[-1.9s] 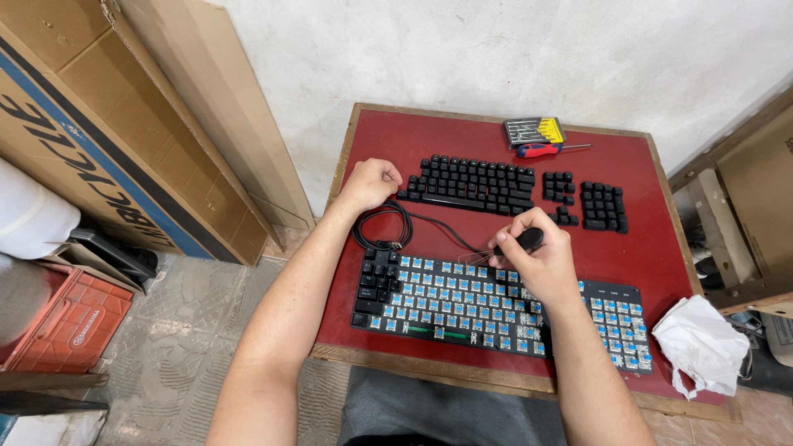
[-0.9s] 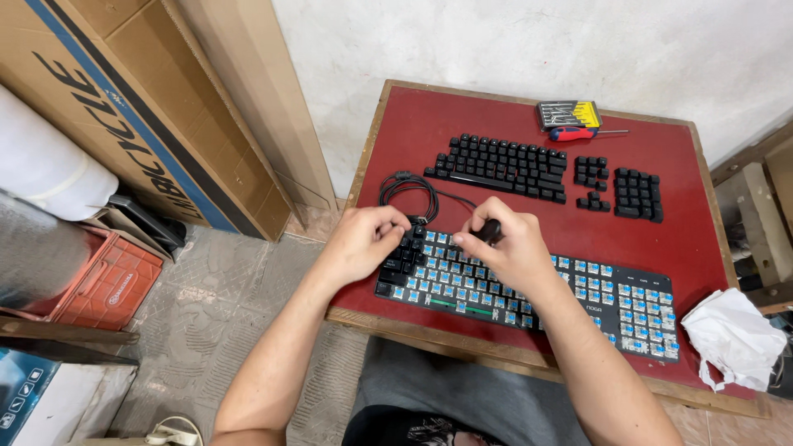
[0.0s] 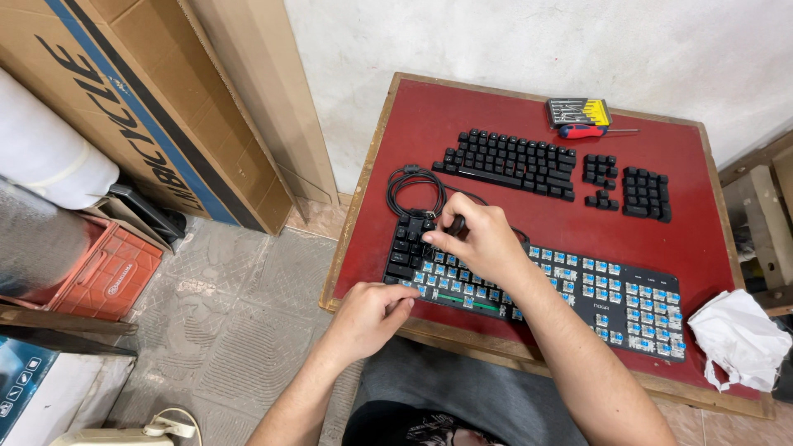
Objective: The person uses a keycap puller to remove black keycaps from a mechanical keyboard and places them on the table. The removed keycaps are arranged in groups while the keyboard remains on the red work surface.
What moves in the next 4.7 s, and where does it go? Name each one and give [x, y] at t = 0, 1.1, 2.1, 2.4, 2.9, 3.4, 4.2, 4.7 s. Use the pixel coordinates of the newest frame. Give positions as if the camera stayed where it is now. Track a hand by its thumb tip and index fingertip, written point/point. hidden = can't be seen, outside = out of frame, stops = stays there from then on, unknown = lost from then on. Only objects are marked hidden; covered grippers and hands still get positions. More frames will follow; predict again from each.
black-handled wire keycap puller: [452, 225] [452, 213] [469, 219] [474, 238] [484, 257] [573, 209] [582, 207] [584, 207]
black keycap: hidden hidden hidden [429, 245] [425, 234] [427, 135] [446, 144] hidden
left hand: [408, 302]/[419, 298] [434, 290]/[423, 264] [426, 258]/[429, 241] [424, 258]/[425, 239] [423, 245]/[429, 224] [429, 144]/[431, 129] [448, 135]/[452, 134] [451, 136]/[453, 135]
right hand: [429, 235]/[449, 227] [429, 225]/[443, 218] [445, 225]/[458, 220] [447, 241]/[463, 234] [449, 258]/[473, 252] [561, 197]/[577, 203] [581, 191]/[589, 199] [584, 189]/[590, 199]

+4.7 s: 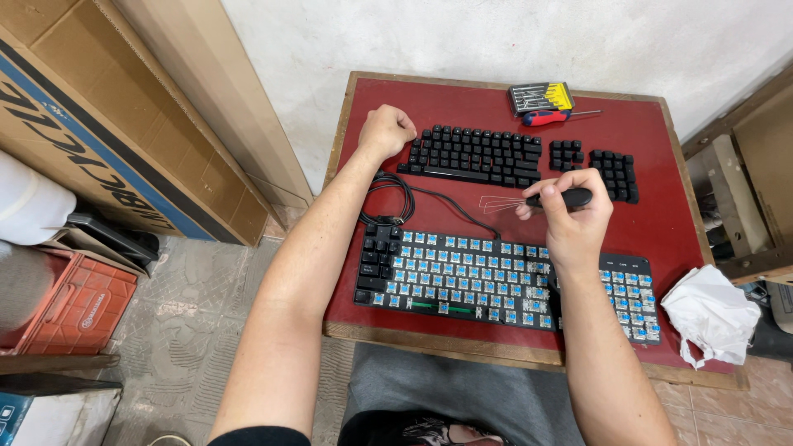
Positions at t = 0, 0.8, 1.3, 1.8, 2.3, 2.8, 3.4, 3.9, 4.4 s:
black-handled wire keycap puller: [549, 199] [587, 191] [565, 198] [464, 220] [419, 224] [412, 217] [413, 218] stops
left hand: [414, 132]/[416, 131] [407, 130]/[410, 127] [378, 192]/[383, 194] [373, 273]/[381, 265] [370, 278]/[376, 273] [394, 290]/[390, 274] [388, 257]/[389, 244] stops
right hand: [547, 182]/[555, 190] [621, 168]/[614, 178] [592, 170]/[592, 180] [439, 210]/[453, 215] [395, 228]/[411, 224] [389, 223]/[400, 217] stops

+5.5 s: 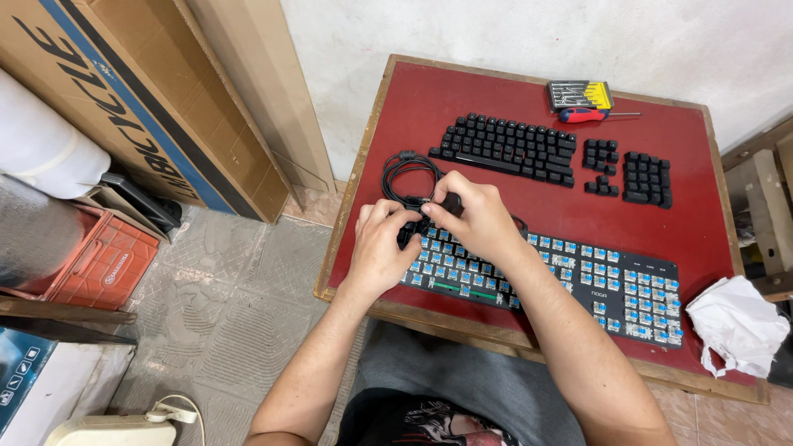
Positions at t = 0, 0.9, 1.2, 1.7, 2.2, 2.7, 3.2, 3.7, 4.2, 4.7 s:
black-handled wire keycap puller: [449, 203] [477, 198] [477, 196] [475, 199] [495, 187] stops
black keycap: hidden [423, 212] [423, 212] [424, 209] [439, 202] hidden hidden hidden hidden hidden
left hand: [415, 240]/[418, 221] [417, 225]/[418, 205] [420, 223]/[418, 204] [422, 222]/[418, 207] [418, 221]/[424, 206] [417, 230]/[425, 222] [422, 230]/[426, 229] [420, 231]/[418, 231] [422, 230]/[420, 230] [423, 229]/[429, 224]
right hand: [428, 205]/[439, 199] [427, 214]/[424, 204] [426, 215]/[423, 204] [426, 214]/[424, 201] [439, 203]/[442, 191] [442, 202]/[447, 191] stops

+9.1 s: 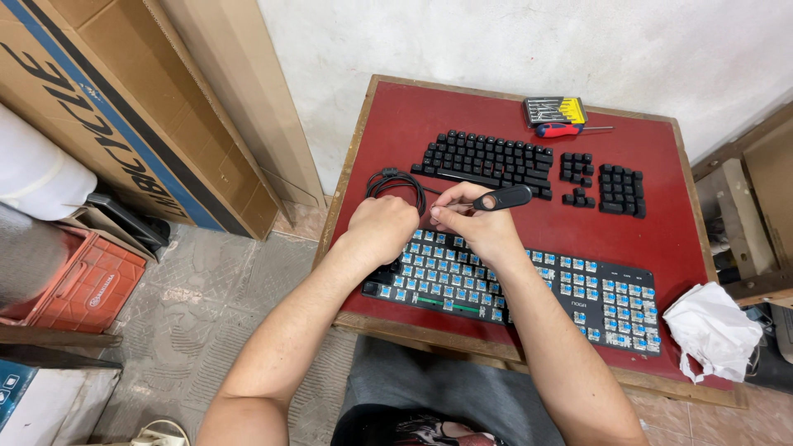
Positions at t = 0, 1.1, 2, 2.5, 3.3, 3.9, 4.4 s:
black-handled wire keycap puller: [488, 202] [490, 200] [492, 200] [493, 199] [487, 203] [488, 201] [474, 213]
left hand: [399, 236]/[401, 237] [404, 243]/[407, 244] [406, 245]/[401, 244] [404, 243]/[402, 244] [439, 229]/[436, 205] [442, 219]/[438, 199] [437, 206]/[440, 189]
right hand: [432, 212]/[435, 203] [432, 213]/[437, 205] [434, 213]/[438, 203] [435, 212]/[439, 203] [431, 212]/[438, 204] [460, 180]/[439, 200] [434, 197]/[429, 207]

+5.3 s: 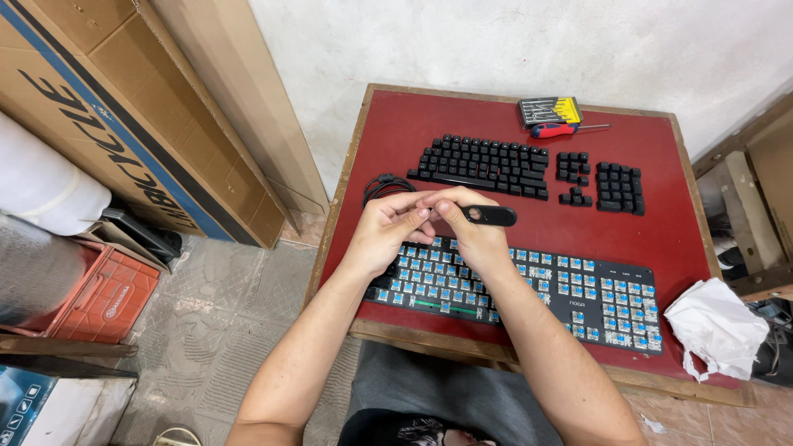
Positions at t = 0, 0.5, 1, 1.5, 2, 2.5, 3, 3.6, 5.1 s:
black-handled wire keycap puller: [477, 214] [478, 215] [440, 242] [434, 251] [435, 254] [437, 255] [437, 219] [574, 186] [416, 203]
black keycap: [429, 209] [427, 202] [409, 175] [421, 156] [429, 142] stops
left hand: [430, 211]/[435, 192] [422, 200]/[424, 190] [410, 177]/[407, 160] [421, 137]/[424, 125] [427, 137]/[432, 134] [435, 127]/[437, 131] [427, 106]/[432, 126] [389, 147]/[395, 155] [422, 273]/[402, 252]
right hand: [433, 199]/[422, 200] [435, 199]/[434, 188] [408, 229]/[402, 229] [406, 237]/[397, 240] [406, 239]/[397, 240] [407, 240]/[398, 241] [418, 232]/[422, 226] [601, 180]/[539, 190] [411, 216]/[409, 204]

